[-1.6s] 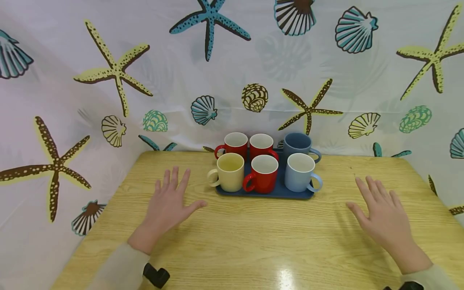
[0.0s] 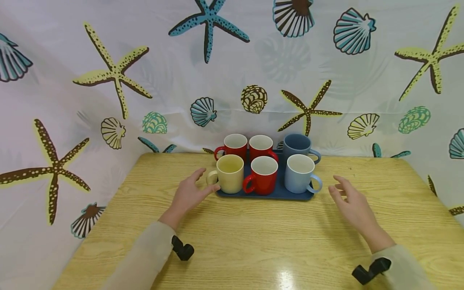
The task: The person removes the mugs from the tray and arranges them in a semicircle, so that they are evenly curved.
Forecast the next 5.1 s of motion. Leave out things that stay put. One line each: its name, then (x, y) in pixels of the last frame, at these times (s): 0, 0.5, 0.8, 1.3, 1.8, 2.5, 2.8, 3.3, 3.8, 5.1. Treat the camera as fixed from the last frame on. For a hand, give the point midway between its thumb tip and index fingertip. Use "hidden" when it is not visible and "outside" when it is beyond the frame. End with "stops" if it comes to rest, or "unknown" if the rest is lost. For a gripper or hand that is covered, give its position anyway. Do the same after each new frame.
light blue mug with white interior: (299, 173) (299, 173) (299, 173) (299, 173) (299, 173) (299, 173) (299, 174) (304, 173) (308, 180) (328, 216)
left hand: (203, 173) (207, 176) (210, 176) (212, 178) stops
right hand: (310, 177) (304, 176) (301, 175) (299, 176) (297, 177) (295, 178) (296, 178) (301, 179) (308, 184) (333, 219)

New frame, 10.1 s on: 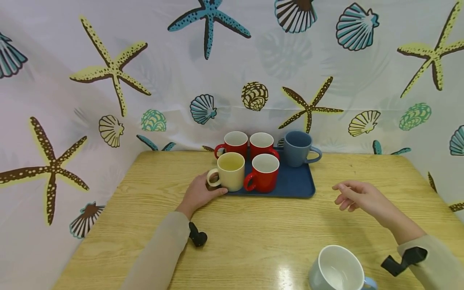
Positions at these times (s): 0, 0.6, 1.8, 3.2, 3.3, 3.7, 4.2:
right hand: (313, 183) (305, 173) (302, 156) (294, 150) (294, 151) (294, 154) (297, 158)

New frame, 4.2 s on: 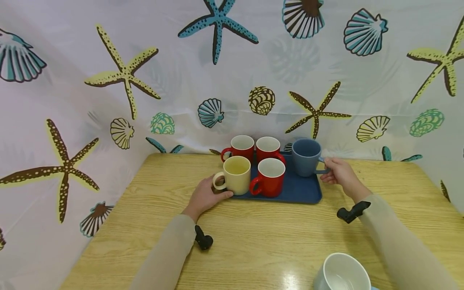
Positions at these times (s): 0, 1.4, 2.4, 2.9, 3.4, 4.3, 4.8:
dark blue mug: (306, 157) (310, 172) (317, 186) (320, 197) (322, 208) (318, 226) (317, 234)
right hand: (304, 162) (310, 177) (320, 191) (325, 201) (328, 212) (329, 228) (328, 234)

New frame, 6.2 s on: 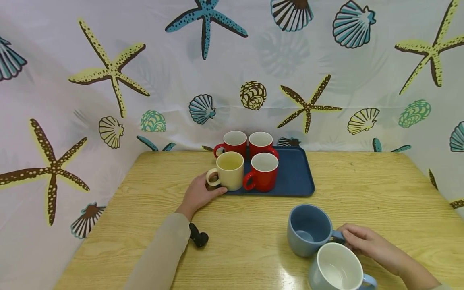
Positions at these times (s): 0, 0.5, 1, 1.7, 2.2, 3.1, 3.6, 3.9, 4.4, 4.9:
right hand: (316, 226) (315, 217) (311, 209) (304, 195) (300, 187) (283, 168) (273, 161) (269, 157) (262, 156) (258, 156)

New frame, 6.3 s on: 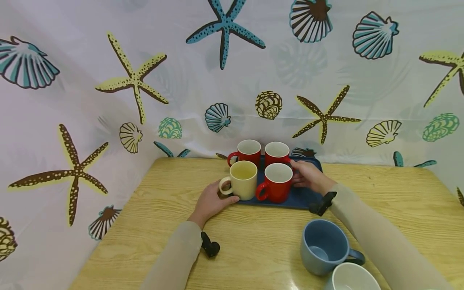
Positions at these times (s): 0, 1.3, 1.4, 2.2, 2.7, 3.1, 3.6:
red mug with white interior: (277, 154) (302, 167) (304, 168) (315, 182) (316, 190) (309, 195) (301, 205)
right hand: (273, 163) (298, 171) (300, 171) (313, 184) (317, 190) (313, 194) (307, 200)

